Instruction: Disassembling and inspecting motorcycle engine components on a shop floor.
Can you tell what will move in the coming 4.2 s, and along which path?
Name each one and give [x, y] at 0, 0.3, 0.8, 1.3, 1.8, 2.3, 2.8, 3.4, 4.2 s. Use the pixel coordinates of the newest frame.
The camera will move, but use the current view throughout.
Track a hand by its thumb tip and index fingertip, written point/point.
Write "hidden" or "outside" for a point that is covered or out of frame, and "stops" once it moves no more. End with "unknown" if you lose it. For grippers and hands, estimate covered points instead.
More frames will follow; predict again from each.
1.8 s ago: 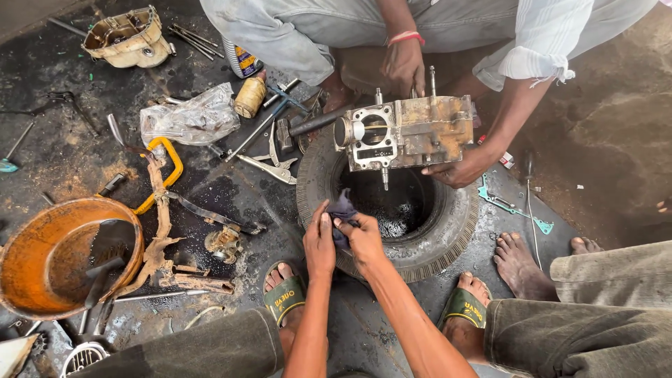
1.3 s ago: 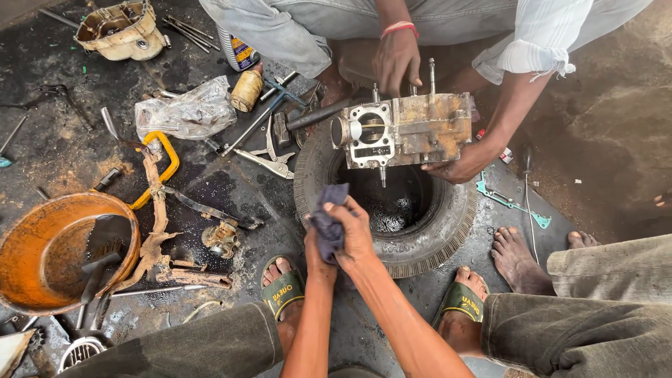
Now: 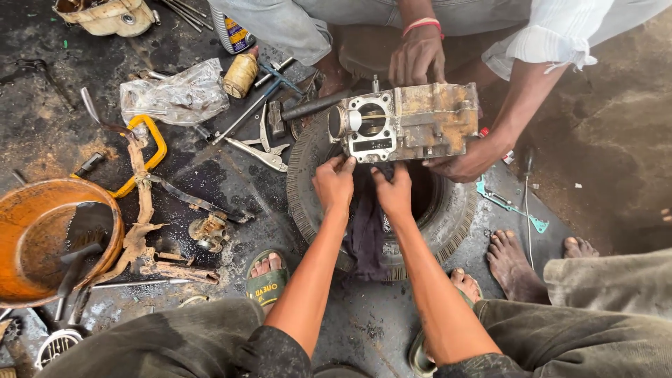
dark purple rag: [365, 223] [370, 219] [374, 223] [373, 220] [368, 223] [359, 250] [363, 232] [367, 208] [356, 246]
metal engine crankcase with piston: [407, 123] [411, 112] [411, 116] [404, 110] [398, 104] [396, 103] [403, 107] [408, 108] [403, 109]
left hand: [352, 158]/[344, 154] [360, 153]/[347, 147] [376, 157]/[356, 153] [372, 156]/[322, 145] [370, 154]/[320, 142] [371, 152]/[324, 139] [370, 154]/[336, 144] stops
right hand: [377, 166]/[386, 156] [374, 156]/[377, 147] [382, 178]/[379, 172] [394, 171]/[410, 170] [387, 174]/[392, 170] [366, 173]/[381, 167] [358, 170]/[355, 163] [389, 163]/[390, 158] [358, 204]/[354, 198]

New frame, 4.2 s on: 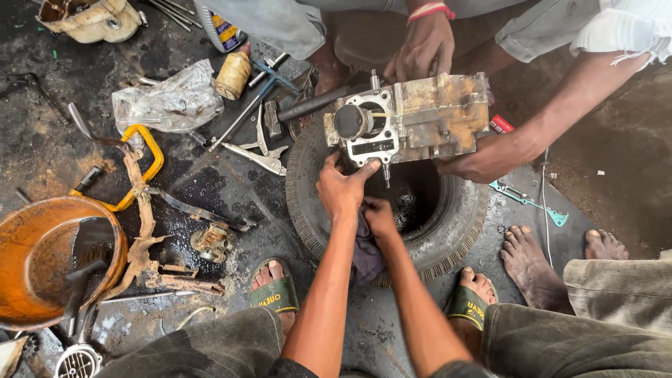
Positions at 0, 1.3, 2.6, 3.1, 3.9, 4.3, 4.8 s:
dark purple rag: [364, 250] [360, 192] [336, 180] [376, 193] [271, 235] [341, 229] [383, 261]
metal engine crankcase with piston: [412, 120] [403, 110] [402, 113] [397, 114] [404, 111] [405, 110] [410, 106]
left hand: [378, 163]/[342, 154] [364, 154]/[356, 148] [316, 156]/[317, 173] [382, 178]/[379, 177] [218, 182]/[222, 196] [349, 192]/[343, 201] [458, 282]/[464, 270]
right hand: [364, 207]/[360, 201] [363, 185]/[367, 161] [396, 146]/[402, 162] [393, 149]/[402, 161] [398, 145]/[406, 158] stops

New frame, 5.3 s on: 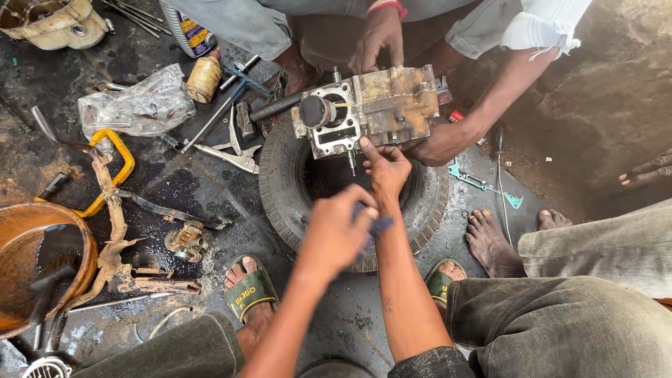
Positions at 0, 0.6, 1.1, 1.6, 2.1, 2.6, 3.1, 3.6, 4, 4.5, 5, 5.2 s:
dark purple rag: [368, 226] [353, 280] [305, 241] [307, 241] [326, 218] [338, 188] [315, 196] [308, 182] [315, 179] stops
metal engine crankcase with piston: [369, 109] [368, 109] [366, 108] [377, 104] [375, 116] [363, 101] [358, 98] [350, 81] stops
left hand: [377, 215]/[378, 213] [373, 268]/[366, 258] [289, 217]/[271, 218] [286, 216]/[268, 216] [316, 187]/[302, 178] [346, 156]/[338, 153] [344, 143]/[335, 145] [340, 118]/[333, 121] [343, 118]/[336, 118] [345, 121]/[339, 119] [352, 116]/[344, 118] [351, 117]/[342, 120]
right hand: [364, 140]/[372, 151] [364, 142]/[374, 151] [363, 141]/[371, 152] [395, 140]/[393, 156] [416, 140]/[420, 142] [400, 133]/[400, 145] [401, 128]/[399, 135] [397, 102]/[391, 113] [396, 99]/[390, 109] [376, 115]/[409, 111] stops

